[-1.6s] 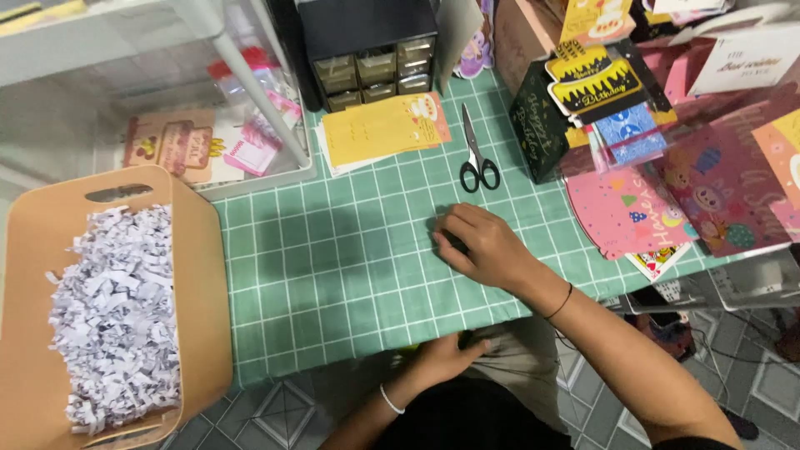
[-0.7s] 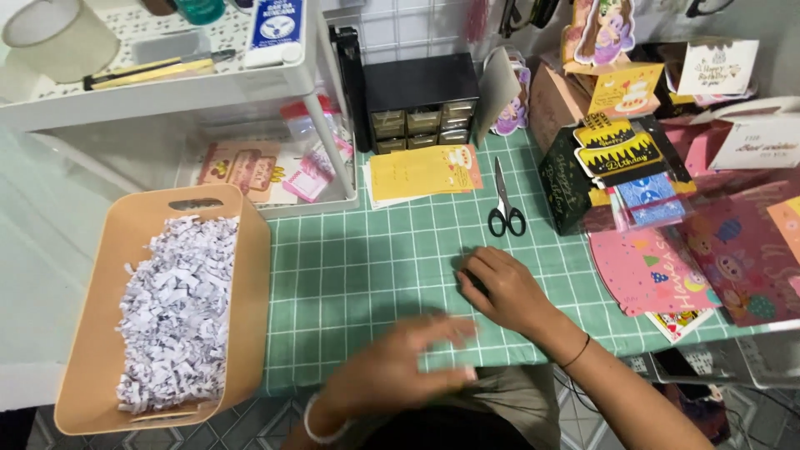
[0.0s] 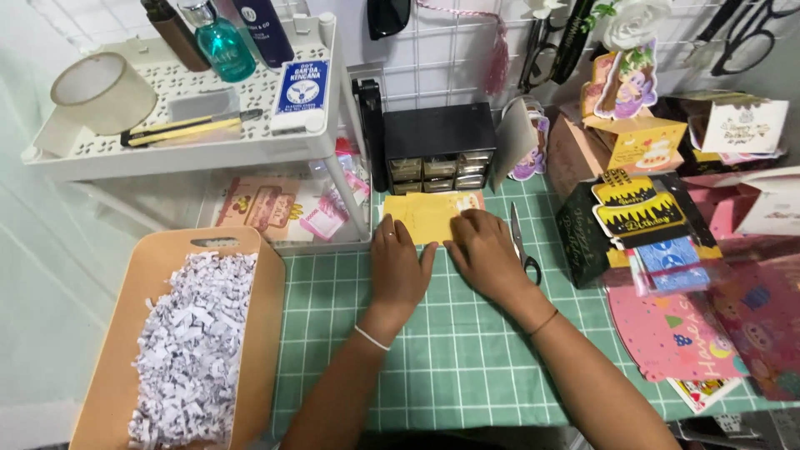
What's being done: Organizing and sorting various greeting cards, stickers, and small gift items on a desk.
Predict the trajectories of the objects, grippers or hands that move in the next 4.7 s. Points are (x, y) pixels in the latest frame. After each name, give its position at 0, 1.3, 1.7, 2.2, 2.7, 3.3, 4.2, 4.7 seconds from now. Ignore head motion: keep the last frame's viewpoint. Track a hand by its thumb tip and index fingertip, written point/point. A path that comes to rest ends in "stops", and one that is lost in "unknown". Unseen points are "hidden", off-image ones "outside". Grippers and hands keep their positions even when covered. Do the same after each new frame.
yellow greeting cards with cake picture: (431, 215) (442, 220) (439, 228) (438, 230) (452, 223) (422, 236) (449, 223) (460, 229)
left hand: (438, 243)/(399, 222) (420, 246)/(402, 215) (411, 254)/(405, 218) (409, 247)/(403, 217) (443, 250)/(392, 204) (457, 264)/(438, 221) (442, 255)/(440, 242) (439, 251)/(440, 240)
right hand: (446, 246)/(453, 226) (443, 254)/(447, 205) (442, 262)/(447, 205) (441, 272)/(451, 197) (470, 220)/(467, 203) (416, 301)/(424, 226) (466, 258)/(464, 203) (600, 296)/(757, 303)

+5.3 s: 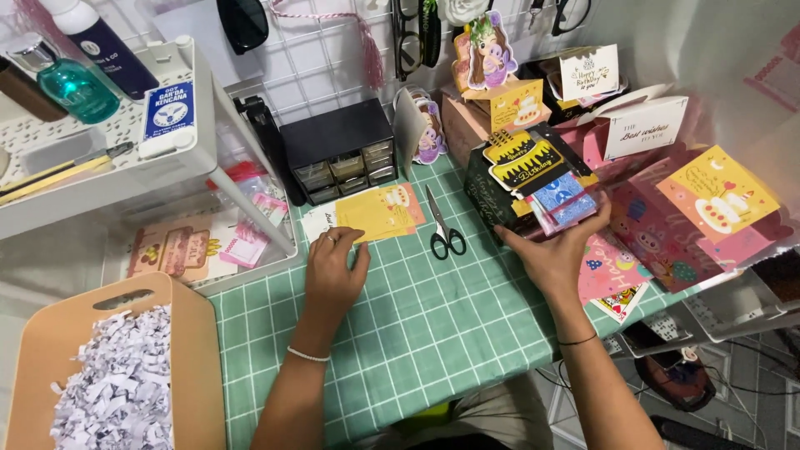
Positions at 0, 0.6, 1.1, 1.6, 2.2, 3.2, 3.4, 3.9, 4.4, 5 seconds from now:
black birthday gift box with cake topper: (526, 183) (442, 224) (349, 304) (364, 310) (382, 305) stops
white Happy Birthday card: (409, 127) (409, 127) (409, 127) (409, 127) (409, 127) (409, 127) (411, 121) (415, 126) (435, 130) (436, 142)
left hand: (365, 244)/(363, 235) (311, 255)/(312, 225) (272, 337)/(286, 316) (301, 330)/(309, 314) (291, 280)/(292, 274) (324, 262)/(323, 250) (325, 263)/(323, 250) (321, 256)/(322, 253) (311, 258)/(314, 253) (313, 261)/(314, 253)
right hand: (497, 229)/(604, 193) (415, 293)/(524, 218) (338, 380)/(419, 295) (437, 368)/(454, 309) (428, 238)/(421, 214) (417, 173)/(428, 157) (408, 158)/(425, 142) (419, 152)/(429, 148) (451, 144)/(461, 136) (452, 162)/(460, 149)

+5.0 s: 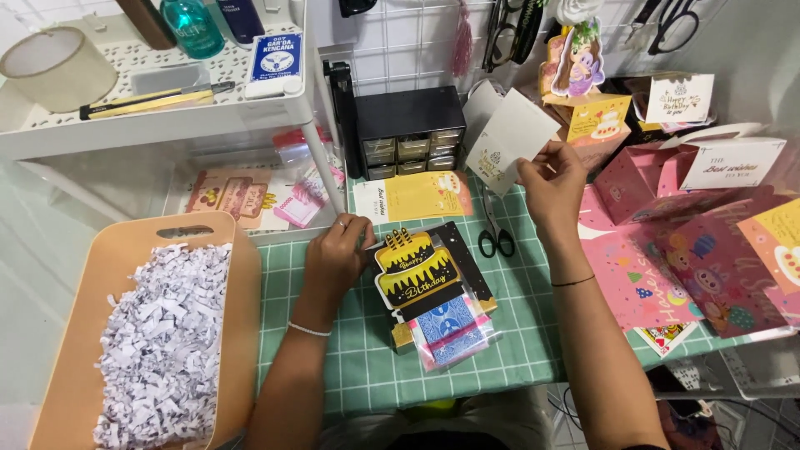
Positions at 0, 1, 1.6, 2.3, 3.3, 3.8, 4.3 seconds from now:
white Happy Birthday card: (511, 141) (560, 107) (467, 105) (438, 121) (435, 132) (422, 156) (431, 164)
left hand: (367, 234)/(370, 227) (370, 227)/(371, 227) (374, 220)/(374, 220) (413, 157)/(372, 102) (418, 159)/(408, 131) (418, 178)/(418, 142) (415, 178)/(415, 147)
right hand: (523, 164)/(534, 152) (568, 142)/(581, 132) (493, 111)/(507, 90) (461, 129)/(462, 104) (420, 198)/(440, 82) (420, 204)/(414, 126) (427, 184)/(419, 142)

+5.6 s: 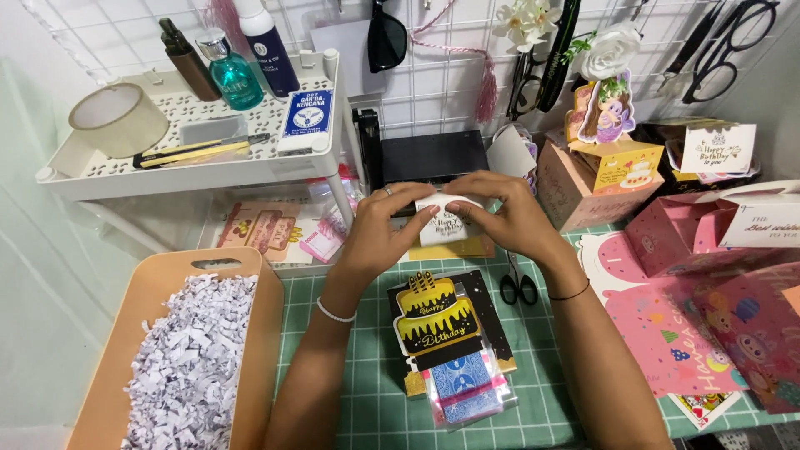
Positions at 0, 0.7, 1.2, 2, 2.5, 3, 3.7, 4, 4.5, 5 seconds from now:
white Happy Birthday card: (445, 220) (450, 214) (468, 206) (453, 220) (450, 212) (446, 212) (447, 207) (446, 199) (443, 199) (440, 205)
left hand: (431, 211)/(436, 194) (431, 201)/(434, 194) (428, 190)/(442, 194) (442, 205)/(441, 192) (438, 200)/(441, 196) (434, 198)/(437, 195) (429, 196)/(433, 193) (427, 195)/(430, 192) stops
right hand: (449, 206)/(441, 195) (466, 193)/(458, 183) (479, 186)/(473, 168) (453, 200)/(447, 195) (452, 197)/(448, 196) (454, 196)/(445, 194) (459, 191)/(454, 184) (461, 188)/(457, 186) (469, 183)/(464, 181) (464, 188)/(457, 180)

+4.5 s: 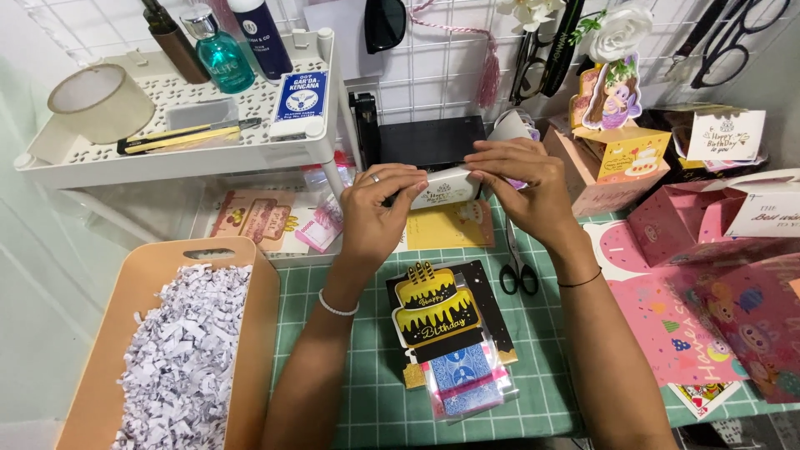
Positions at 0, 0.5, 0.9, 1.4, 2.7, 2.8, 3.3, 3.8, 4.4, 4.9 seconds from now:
white Happy Birthday card: (445, 188) (442, 193) (446, 191) (459, 192) (559, 317) (558, 331) (550, 358) stops
left hand: (422, 182)/(426, 180) (423, 184)/(425, 182) (425, 184)/(426, 184) (430, 184)/(428, 162) (428, 308)/(399, 240) (431, 307)/(400, 240) (432, 303)/(410, 240) (431, 301)/(400, 229) (419, 301)/(383, 243) (413, 295)/(387, 249)
right hand: (472, 171)/(467, 168) (467, 176)/(460, 167) (463, 174)/(458, 174) (473, 184)/(473, 161) (574, 316)/(582, 285) (575, 331)/(582, 306) (574, 309)/(577, 287) (472, 263)/(463, 239) (477, 246)/(475, 229) (479, 249)/(476, 236)

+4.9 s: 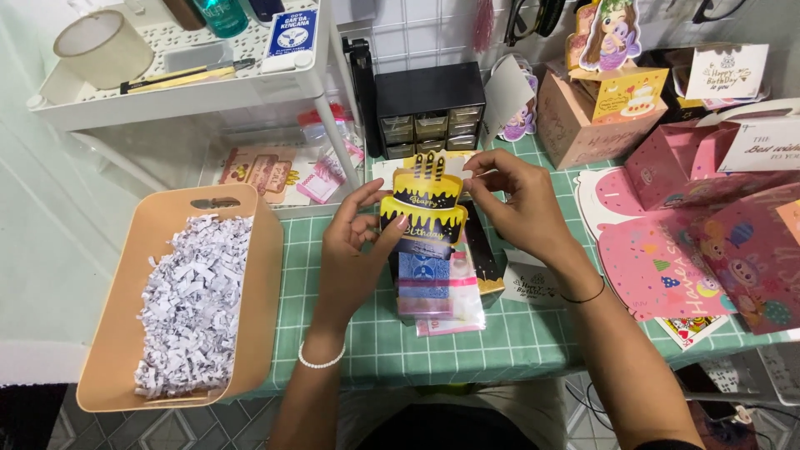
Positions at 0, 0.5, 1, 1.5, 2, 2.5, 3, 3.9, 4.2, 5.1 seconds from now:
white Happy Birthday card: (535, 279) (535, 279) (535, 279) (535, 279) (535, 279) (536, 282) (576, 256) (520, 203) (502, 213) (457, 233)
left hand: (404, 223)/(380, 184) (405, 219)/(388, 189) (402, 225)/(388, 200) (390, 224)/(378, 201) (399, 267)/(394, 247) (401, 265)/(391, 243) (395, 263)/(380, 239) (401, 259)/(386, 233) (405, 261)/(391, 234) (406, 261)/(393, 235)
right hand: (469, 182)/(466, 168) (464, 185)/(464, 171) (469, 193)/(460, 185) (471, 193)/(459, 175) (567, 271)/(576, 240) (555, 296)/(572, 267) (603, 267)/(616, 238) (556, 203)/(551, 183) (537, 210)/(533, 193) (498, 241)/(504, 222)

